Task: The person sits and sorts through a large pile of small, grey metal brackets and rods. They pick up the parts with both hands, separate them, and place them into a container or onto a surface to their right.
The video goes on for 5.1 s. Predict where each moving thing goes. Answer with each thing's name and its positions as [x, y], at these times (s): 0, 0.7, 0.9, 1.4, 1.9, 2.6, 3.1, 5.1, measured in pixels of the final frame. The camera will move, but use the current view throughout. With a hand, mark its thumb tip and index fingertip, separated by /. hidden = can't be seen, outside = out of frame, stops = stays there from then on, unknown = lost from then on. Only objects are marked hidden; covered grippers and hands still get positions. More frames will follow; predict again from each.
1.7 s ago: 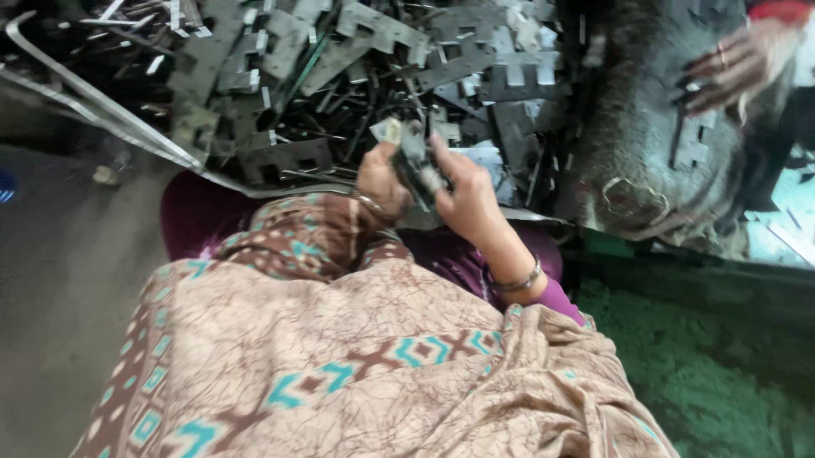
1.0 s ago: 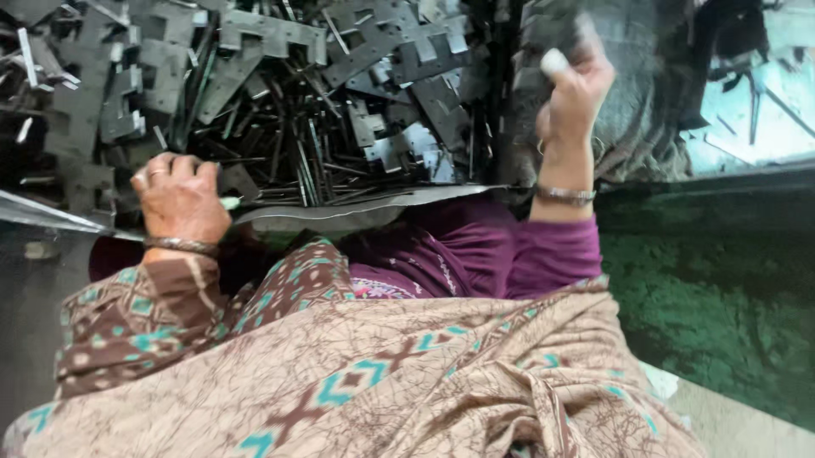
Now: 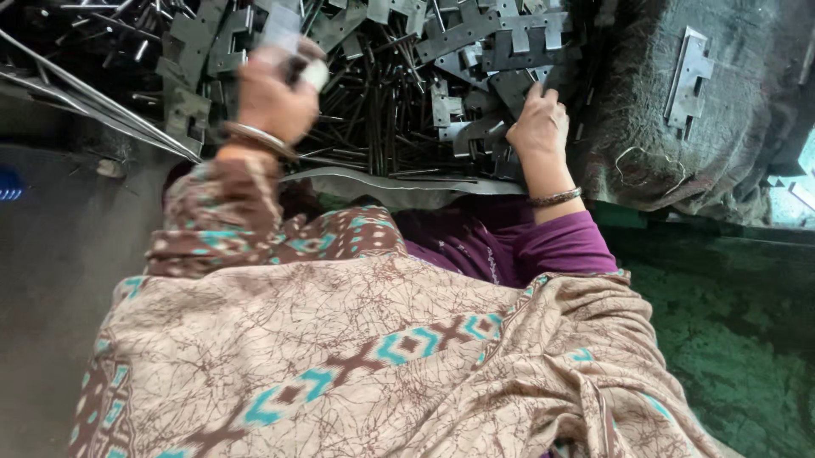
notched metal hinge plate: [280, 32] [364, 91] [322, 92] [376, 141] outside [706, 80] stops
notched metal hinge plate: [520, 89] [502, 141] [556, 125] [368, 151] outside hidden hidden hidden
notched metal hinge plate: hidden hidden hidden hidden outside outside [365, 13] [463, 93]
left hand: [318, 69]/[318, 57] [346, 121]/[351, 88] [354, 127]/[366, 87] [367, 103]/[397, 115] [224, 4]/outside outside [351, 19]/outside [295, 48]/outside
right hand: [516, 125]/[538, 88] [516, 143]/[535, 104] [566, 117]/[570, 98] [388, 174]/[373, 121] [685, 43]/outside [493, 40]/outside [480, 47]/[468, 9] [489, 109]/[479, 72]

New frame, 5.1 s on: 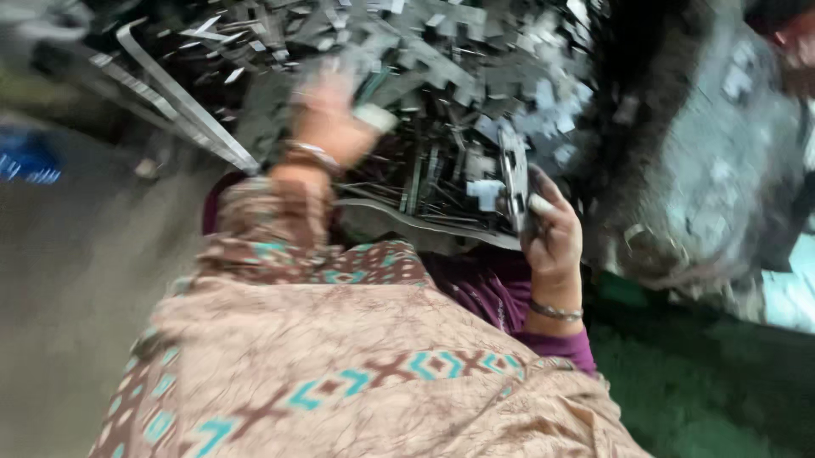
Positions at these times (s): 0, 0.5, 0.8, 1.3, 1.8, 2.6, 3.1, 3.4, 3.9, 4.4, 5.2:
notched metal hinge plate: [513, 178] outside [749, 221] [754, 206] stops
notched metal hinge plate: hidden hidden hidden [438, 105] [323, 76] [475, 158] [430, 151] [491, 203] [676, 188] [733, 183] [704, 191]
notched metal hinge plate: hidden hidden hidden hidden [541, 167] [557, 191] [525, 206] [481, 189] [610, 185] [706, 185] hidden
notched metal hinge plate: hidden hidden hidden hidden hidden hidden hidden hidden hidden [402, 98] [334, 88]
right hand: [533, 195]/[528, 163] [779, 224]/outside [765, 217]/[786, 196] [595, 155]/[609, 129] [539, 168]/[571, 125] [571, 196]/[581, 190] [538, 204]/[543, 178] [484, 205]/[494, 163] [621, 202]/[622, 176] [674, 192]/[700, 166] [538, 184]/[552, 165]

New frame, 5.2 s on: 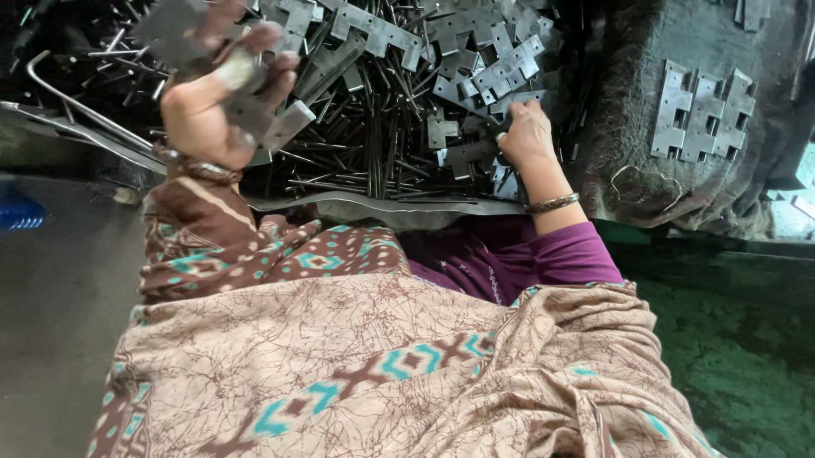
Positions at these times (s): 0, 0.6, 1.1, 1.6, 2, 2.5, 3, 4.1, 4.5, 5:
notched metal hinge plate: [229, 76] [319, 116] [265, 89] [338, 154] [392, 175] [725, 76] [673, 79] stops
notched metal hinge plate: [516, 107] [510, 154] [527, 157] [476, 128] [404, 181] [727, 78] hidden hidden hidden hidden
notched metal hinge plate: hidden hidden hidden hidden hidden hidden [209, 110] [324, 137] [330, 143] [338, 118]
notched metal hinge plate: hidden hidden hidden hidden hidden hidden hidden [520, 121] [494, 140] [476, 146]
left hand: [245, 66]/[243, 28] [327, 102]/[323, 87] [308, 99]/[295, 91] [354, 140]/[361, 117] [396, 160]/[415, 154] unknown
right hand: [500, 133]/[511, 110] [520, 148]/[527, 131] [546, 160]/[566, 126] [495, 162]/[501, 135] [411, 197]/[406, 156] [695, 110]/[748, 65] [589, 109]/[607, 80] [528, 132]/[536, 105] [506, 143]/[504, 123] [483, 159]/[477, 148]

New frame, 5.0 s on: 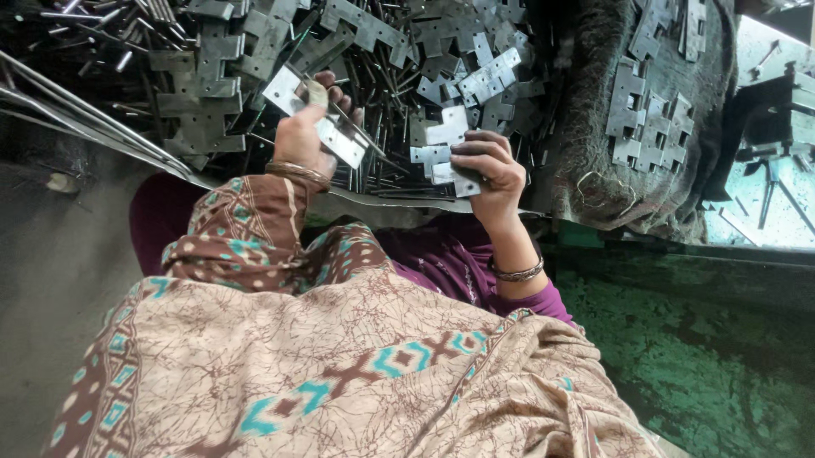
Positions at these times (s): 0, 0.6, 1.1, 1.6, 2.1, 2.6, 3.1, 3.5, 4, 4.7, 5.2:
notched metal hinge plate: [315, 117] [349, 167] [545, 115] [714, 93] [710, 90] hidden hidden hidden hidden hidden hidden
notched metal hinge plate: [451, 153] [364, 172] [536, 120] [710, 93] hidden hidden hidden hidden hidden hidden hidden
notched metal hinge plate: hidden hidden hidden [220, 66] [198, 55] [293, 93] [294, 70] [300, 106] [216, 91] [435, 139] [738, 114]
notched metal hinge plate: hidden hidden hidden hidden hidden [489, 70] [465, 135] [470, 166] [450, 133] [442, 140] [742, 116]
left hand: [326, 93]/[334, 83] [340, 130]/[368, 133] [286, 118]/[271, 71] [241, 122]/[220, 82] [215, 86]/[171, 51] [270, 118]/[268, 91] [299, 82]/[303, 51] [302, 105]/[301, 99] [207, 54]/[223, 46] [397, 148]/[409, 124] [290, 124]/[272, 81]
right hand: [457, 166]/[452, 155] [373, 196]/[355, 163] [549, 147]/[552, 113] [686, 119]/[726, 79] [596, 94]/[606, 68] [473, 111]/[465, 88] [482, 132]/[483, 114] [482, 161]/[486, 134] [463, 173]/[463, 139] [453, 177]/[453, 135] [711, 135]/[748, 113]

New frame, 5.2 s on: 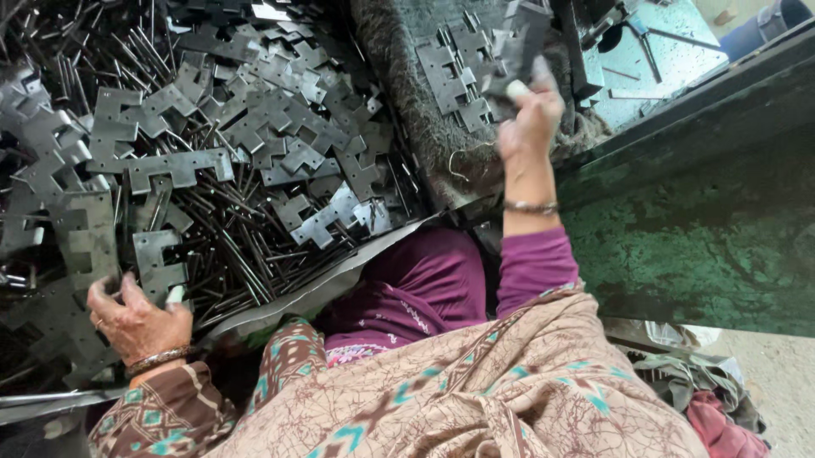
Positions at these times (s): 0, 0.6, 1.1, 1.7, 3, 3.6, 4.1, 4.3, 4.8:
notched metal hinge plate: [516, 57] [488, 35] hidden hidden hidden hidden hidden hidden hidden
notched metal hinge plate: [520, 57] [488, 35] hidden hidden hidden hidden hidden hidden hidden
notched metal hinge plate: [158, 265] [152, 290] [51, 348] [234, 283] [282, 245] [442, 35] [431, 67] hidden hidden
notched metal hinge plate: [326, 216] [326, 216] [323, 233] [315, 238] [304, 234] [446, 33] hidden hidden hidden
notched metal hinge plate: hidden hidden hidden hidden hidden [108, 238] [125, 307] [112, 327] [61, 346]
notched metal hinge plate: hidden hidden hidden hidden hidden hidden hidden [323, 129] [332, 193]
left hand: [171, 303]/[128, 283] [169, 300]/[153, 286] [95, 353]/[68, 328] [248, 272]/[244, 245] [199, 321]/[163, 294] [129, 332]/[119, 317] [131, 343]/[118, 311] [141, 354]/[115, 319] [91, 372]/[37, 318]
right hand: [508, 86]/[524, 50] [499, 43]/[494, 31] [328, 240]/[306, 214] [325, 241]/[311, 233] [314, 249]/[296, 214] [450, 68]/[445, 23] [317, 148]/[323, 109] [315, 144]/[325, 119] [337, 194]/[330, 183]

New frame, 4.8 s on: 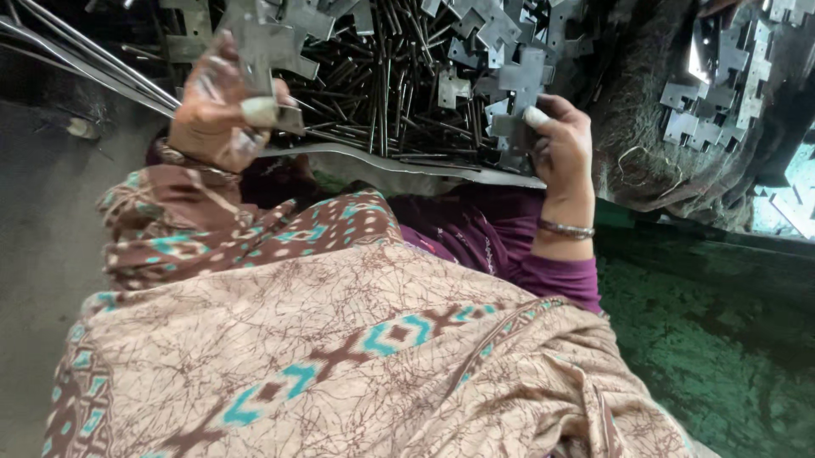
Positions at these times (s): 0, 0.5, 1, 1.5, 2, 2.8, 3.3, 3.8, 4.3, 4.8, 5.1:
notched metal hinge plate: [265, 64] [356, 93] [355, 92] [309, 61] [390, 137] [740, 89] [699, 94] stops
notched metal hinge plate: [522, 108] [503, 156] [508, 145] [493, 140] [406, 142] [714, 88] hidden hidden hidden hidden hidden
notched metal hinge plate: hidden hidden hidden hidden hidden [215, 73] [293, 50] [339, 69] [318, 104] [361, 88] [338, 96]
notched metal hinge plate: hidden hidden hidden hidden hidden [550, 107] [526, 84] [526, 85] [514, 138] [519, 136] [500, 132]
left hand: [260, 109]/[252, 19] [360, 96]/[361, 83] [366, 84]/[363, 79] [315, 28]/[330, 34] [408, 119]/[408, 112] [201, 36]/[170, 6] [246, 22]/[233, 13] [318, 76]/[326, 59] [335, 104]/[332, 97] [346, 94]/[354, 81] [349, 73]/[353, 56]
right hand: [528, 112]/[528, 97] [539, 137]/[524, 142] [514, 149]/[539, 116] [503, 149]/[506, 121] [420, 173]/[410, 121] [699, 101]/[745, 54] [506, 128]/[536, 85] [514, 127]/[545, 93] [537, 125]/[551, 101] [563, 124]/[577, 104] [524, 120]/[529, 93]

